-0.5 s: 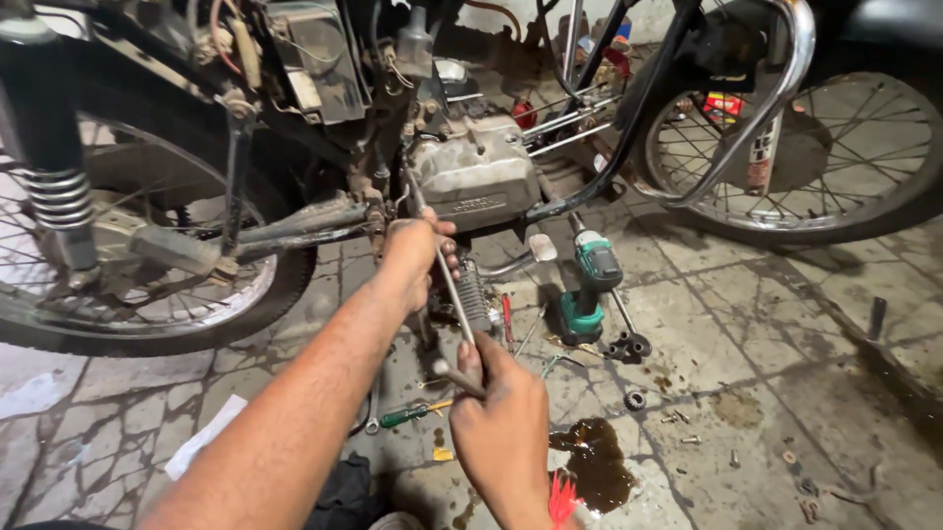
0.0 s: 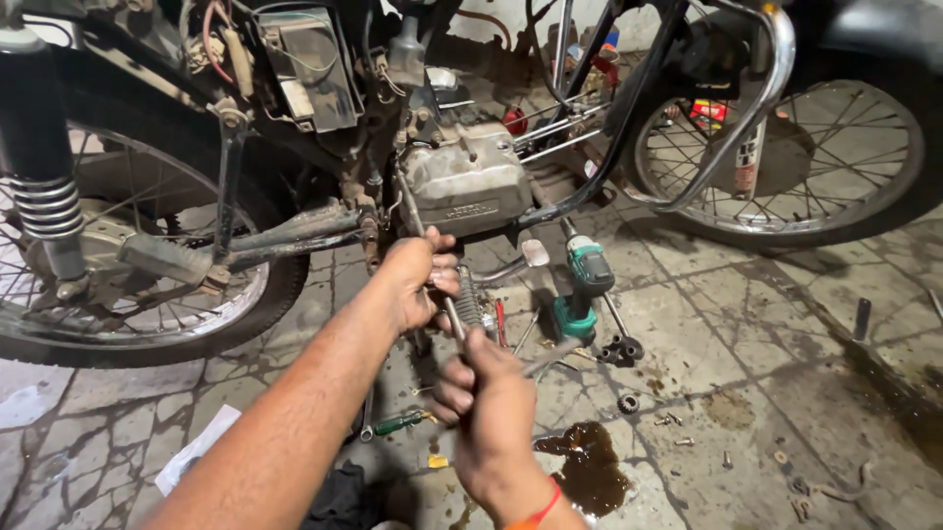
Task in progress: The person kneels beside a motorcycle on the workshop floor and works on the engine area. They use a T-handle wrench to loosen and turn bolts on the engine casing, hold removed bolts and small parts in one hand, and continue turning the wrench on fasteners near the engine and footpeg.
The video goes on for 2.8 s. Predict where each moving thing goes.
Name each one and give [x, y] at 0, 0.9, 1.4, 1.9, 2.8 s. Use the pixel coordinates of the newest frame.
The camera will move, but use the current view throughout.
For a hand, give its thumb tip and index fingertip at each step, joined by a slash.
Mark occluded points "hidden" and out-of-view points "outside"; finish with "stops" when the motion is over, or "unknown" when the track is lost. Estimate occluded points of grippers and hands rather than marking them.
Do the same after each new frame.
right hand: [453, 354]/[445, 337] [463, 477]/[491, 400] [452, 461]/[491, 381] [445, 478]/[478, 386] [476, 460]/[513, 380]

